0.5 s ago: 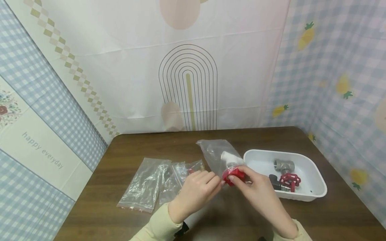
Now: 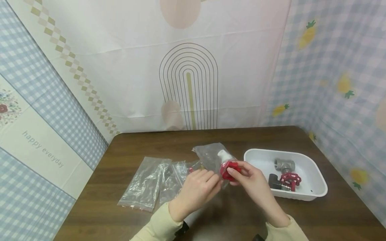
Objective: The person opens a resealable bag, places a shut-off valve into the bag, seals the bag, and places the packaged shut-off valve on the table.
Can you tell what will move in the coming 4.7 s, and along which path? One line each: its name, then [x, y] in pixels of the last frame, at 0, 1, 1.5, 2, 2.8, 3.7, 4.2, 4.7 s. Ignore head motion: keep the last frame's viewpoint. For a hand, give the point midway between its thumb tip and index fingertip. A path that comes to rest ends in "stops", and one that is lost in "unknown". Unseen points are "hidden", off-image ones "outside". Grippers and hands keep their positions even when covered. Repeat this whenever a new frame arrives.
white shut-off valve with red handwheel: [229, 165] [214, 167] hidden hidden [208, 189] [210, 185] [222, 182] [225, 182]
clear resealable plastic bag: [214, 160] [208, 167] [212, 174] [218, 181] [206, 181] [207, 178] [214, 175] [218, 174]
left hand: [220, 181] [226, 186] [228, 193] [218, 184] [202, 167] [194, 160] [194, 156] [202, 165]
right hand: [228, 168] [220, 179] unknown

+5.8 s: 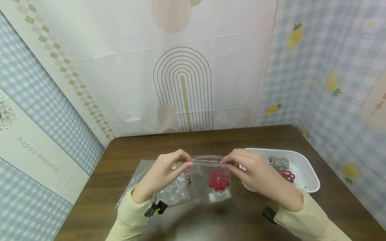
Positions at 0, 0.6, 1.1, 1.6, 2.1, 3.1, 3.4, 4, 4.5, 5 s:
clear resealable plastic bag: [210, 179] [210, 182] [211, 181] [212, 182] [213, 183] [209, 186] stops
left hand: [193, 164] [196, 163] [199, 166] [199, 166] [202, 166] [205, 171] [205, 172] stops
right hand: [224, 165] [226, 168] [227, 168] [228, 169] [220, 168] [208, 170] [207, 171] [207, 172] stops

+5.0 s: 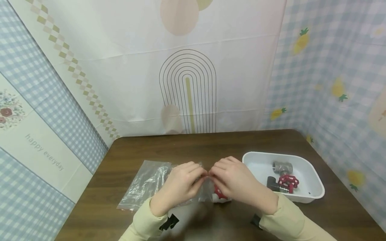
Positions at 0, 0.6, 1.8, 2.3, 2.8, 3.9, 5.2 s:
clear resealable plastic bag: [211, 190] [211, 190] [212, 190] [214, 190] [215, 190] [217, 190] [219, 189]
right hand: [212, 176] [211, 176] [216, 179] [222, 179] [227, 179] [234, 179] [243, 178]

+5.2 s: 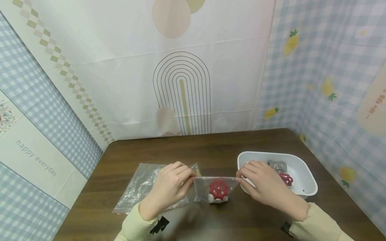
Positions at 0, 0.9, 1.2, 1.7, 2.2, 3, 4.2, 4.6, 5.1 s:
white shut-off valve with red handwheel: [218, 191] [218, 190] [218, 191] [218, 191] [218, 190] [220, 176] [222, 186] [223, 191] [223, 194]
clear resealable plastic bag: [215, 189] [214, 188] [214, 189] [214, 189] [215, 188] [215, 171] [221, 192] [222, 202] [221, 206]
left hand: [197, 176] [197, 176] [197, 175] [197, 176] [196, 174] [199, 154] [203, 199] [202, 222] [205, 228]
right hand: [238, 178] [241, 178] [241, 178] [241, 179] [241, 178] [239, 158] [246, 207] [247, 228] [246, 229]

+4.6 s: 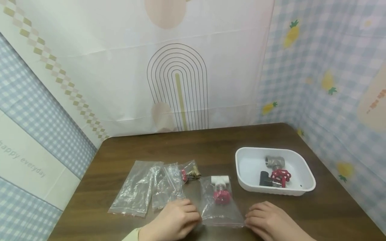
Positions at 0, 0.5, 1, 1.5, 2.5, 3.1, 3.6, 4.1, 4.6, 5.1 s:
white shut-off valve with red handwheel: [221, 190] [222, 193] [221, 193] [221, 193] [223, 175] [220, 167] stops
clear resealable plastic bag: [220, 202] [219, 205] [219, 208] [219, 207] [221, 186] [218, 176] stops
left hand: [201, 222] [204, 228] [211, 213] [212, 216] [215, 193] [213, 184] [209, 183] [172, 175] [162, 186] [169, 201]
right hand: [246, 226] [244, 227] [229, 210] [228, 218] [230, 195] [224, 186] [220, 184] [203, 177] [187, 186] [182, 204]

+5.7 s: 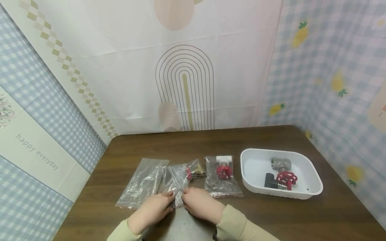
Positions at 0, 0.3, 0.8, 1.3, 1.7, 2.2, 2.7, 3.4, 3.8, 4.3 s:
clear resealable plastic bag: [173, 189] [174, 191] [174, 197] [167, 188] [170, 186] [173, 183] [168, 172] [171, 167] [178, 164] [181, 162]
left hand: [175, 202] [175, 209] [173, 211] [164, 187] [167, 180] [175, 172] [179, 171] [186, 171] [190, 174] [191, 177]
right hand: [188, 204] [190, 206] [187, 204] [177, 182] [178, 178] [176, 181] [180, 180] [183, 174] [190, 171] [192, 170]

